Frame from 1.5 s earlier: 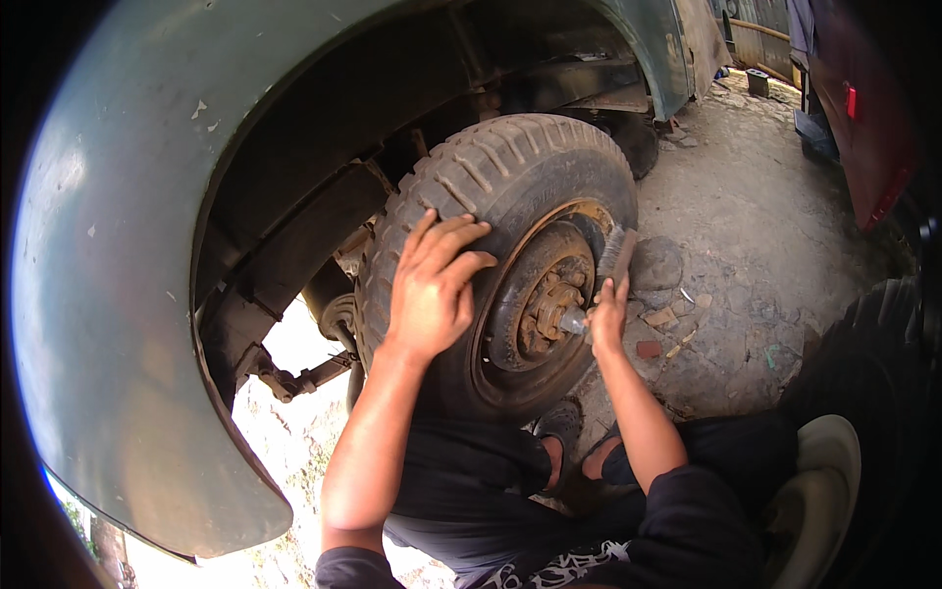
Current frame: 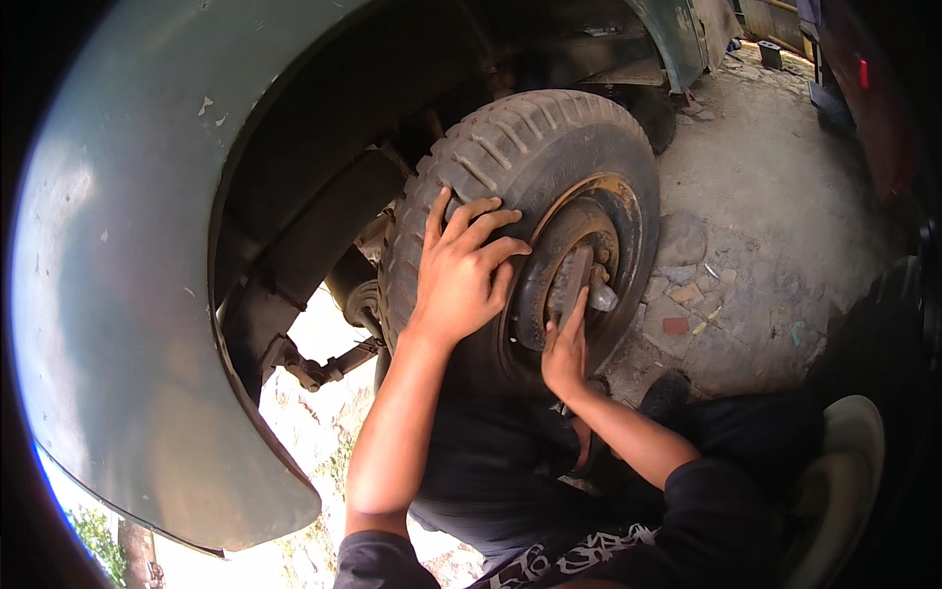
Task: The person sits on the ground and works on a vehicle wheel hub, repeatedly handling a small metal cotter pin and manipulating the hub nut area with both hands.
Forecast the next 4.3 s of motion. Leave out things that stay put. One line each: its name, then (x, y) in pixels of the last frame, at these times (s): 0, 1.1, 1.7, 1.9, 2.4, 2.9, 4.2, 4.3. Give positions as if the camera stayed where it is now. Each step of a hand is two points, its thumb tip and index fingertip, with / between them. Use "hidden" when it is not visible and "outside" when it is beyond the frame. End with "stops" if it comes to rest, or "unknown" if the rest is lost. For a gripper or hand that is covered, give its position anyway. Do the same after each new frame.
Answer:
wooden-handled wire brush: (570, 294) (596, 293) (594, 304) (589, 315) (584, 329) (585, 322) (606, 335) (604, 336)
right hand: (547, 326)/(584, 291) (581, 318)/(605, 285) (574, 330)/(605, 298) (574, 333)/(605, 300) (564, 357)/(596, 325) (563, 353)/(593, 316) (604, 335)/(615, 325) (604, 333)/(611, 324)

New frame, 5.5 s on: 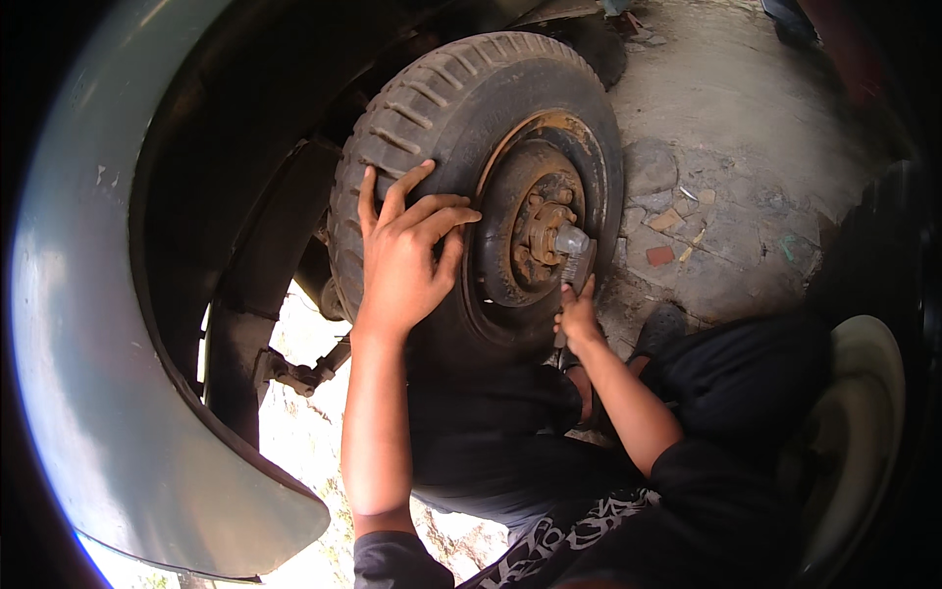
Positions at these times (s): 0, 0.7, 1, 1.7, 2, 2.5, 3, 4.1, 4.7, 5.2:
wooden-handled wire brush: (575, 280) (591, 272) (586, 295) (595, 277) (569, 317) (585, 293) (599, 271) (611, 222) (612, 240) (615, 183)
left hand: (454, 228)/(474, 217) (456, 227)/(476, 215) (456, 228)/(471, 220) (462, 232)/(474, 223) (459, 234)/(469, 224) (470, 234)/(479, 226) (470, 242)/(478, 231) (422, 222)/(428, 208) stops
right hand: (563, 285)/(592, 278) (588, 294)/(603, 256) (588, 318)/(601, 281) (579, 300)/(613, 275) (553, 335)/(592, 311) (562, 312)/(604, 292) (578, 292)/(615, 264) (600, 246)/(631, 216) (602, 264)/(630, 234) (613, 217)/(617, 176)

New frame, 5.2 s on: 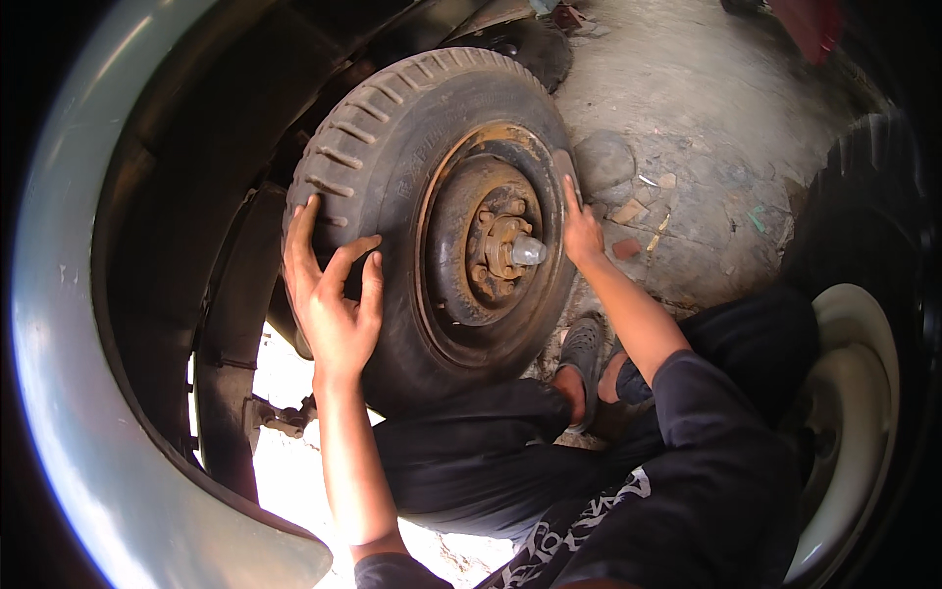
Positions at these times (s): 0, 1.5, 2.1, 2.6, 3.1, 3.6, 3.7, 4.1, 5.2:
wooden-handled wire brush: (567, 184) (551, 309) (549, 314) (546, 317) (546, 311) (550, 304) (557, 288) (547, 301) (494, 371)
left hand: (369, 261)/(367, 245) (382, 261)/(376, 246) (386, 259)/(377, 245) (370, 261)/(370, 248) (416, 277)/(420, 265) (440, 282)/(443, 267) (437, 284)/(441, 267) (446, 303)/(447, 280) (461, 316)/(457, 285)
right hand: (570, 219)/(567, 177) (521, 329)/(562, 300) (531, 330)/(562, 297) (533, 337)/(558, 296) (529, 337)/(561, 298) (526, 329)/(563, 294) (529, 315)/(569, 283) (516, 317)/(559, 292) (487, 366)/(516, 356)

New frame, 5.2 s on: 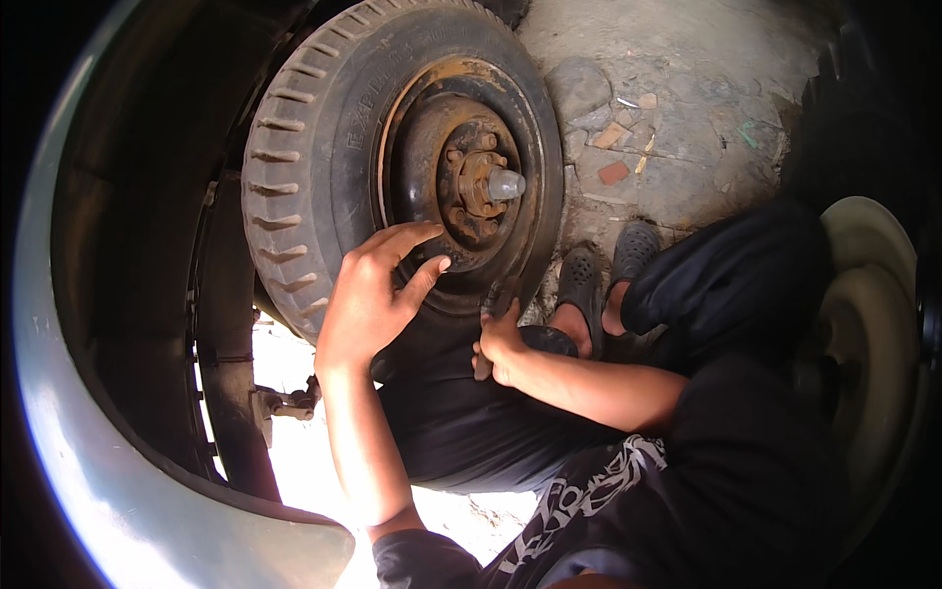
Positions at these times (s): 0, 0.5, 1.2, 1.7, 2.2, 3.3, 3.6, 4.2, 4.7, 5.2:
wooden-handled wire brush: (493, 317) (507, 293) (527, 243) (530, 222) (527, 242) (534, 276) (497, 275) (502, 282) (514, 274) (543, 248)
left hand: (440, 263)/(432, 230) (445, 271)/(437, 238) (451, 267)/(440, 232) (450, 272)/(441, 234) (447, 270)/(441, 231) (394, 228)/(391, 203) (353, 203)/(347, 182) (348, 199)/(340, 185) (354, 195)/(351, 184) (426, 202)/(417, 184)
right hand: (485, 312)/(515, 298) (499, 305)/(525, 274) (525, 278)/(536, 229) (527, 257)/(533, 210) (527, 274)/(534, 226) (536, 285)/(546, 255) (520, 285)/(502, 245) (521, 303)/(502, 270) (535, 289)/(513, 266) (569, 260)/(541, 245)

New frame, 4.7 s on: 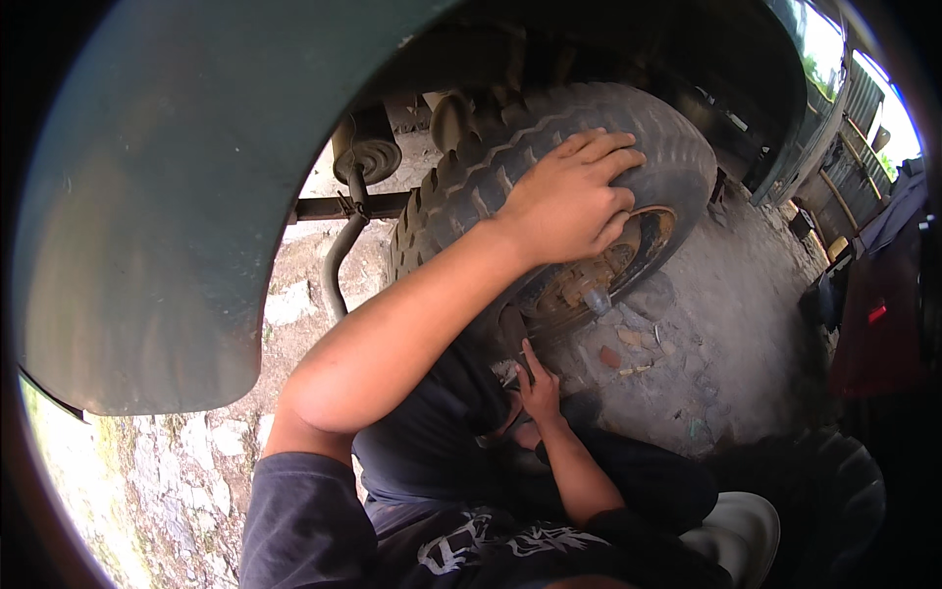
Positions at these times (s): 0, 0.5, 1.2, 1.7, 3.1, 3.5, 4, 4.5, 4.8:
wooden-handled wire brush: (517, 339) (535, 344) (571, 345) (620, 277) (518, 360) (524, 356) (559, 344) (547, 346) (539, 347)
left hand: (618, 216)/(617, 207) (613, 268)/(617, 252) (583, 317)/(591, 301) (588, 334)/(604, 306) (603, 321)/(602, 302) (602, 318)/(601, 299) (605, 310)/(606, 294) (607, 311)/(607, 296) (618, 303)/(619, 292)
right hand: (516, 362)/(523, 334) (538, 369)/(538, 341) (557, 356)/(575, 336) (606, 303)/(627, 280) (516, 365)/(537, 351) (529, 350)/(552, 338) (543, 338)/(569, 331) (534, 333)/(565, 329) (531, 351)/(549, 350)

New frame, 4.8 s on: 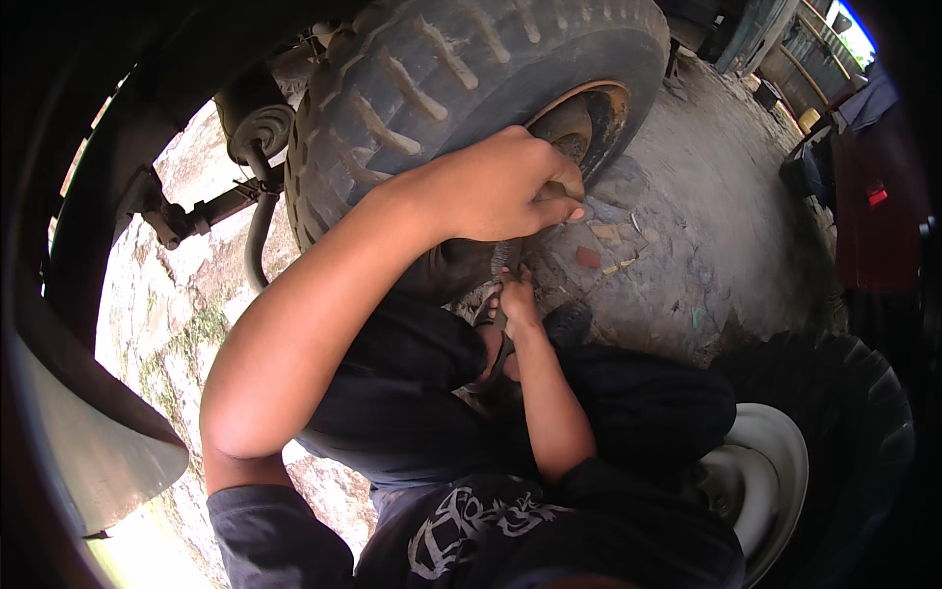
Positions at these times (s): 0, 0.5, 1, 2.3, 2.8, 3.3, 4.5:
wooden-handled wire brush: (506, 267) (484, 286) (473, 275) (571, 238) (517, 218) (522, 204) (535, 173)
left hand: (571, 213)/(572, 198) (565, 213)/(566, 198) (562, 217)/(563, 202) (572, 192)/(581, 175) (557, 155)/(564, 140) (566, 162)/(562, 146) (556, 114)/(562, 112)
right hand: (498, 273)/(519, 267) (484, 299)/(496, 276) (473, 271)/(492, 261) (556, 236)/(577, 233) (499, 222)/(547, 198) (507, 208)/(553, 183) (514, 185)/(560, 171)

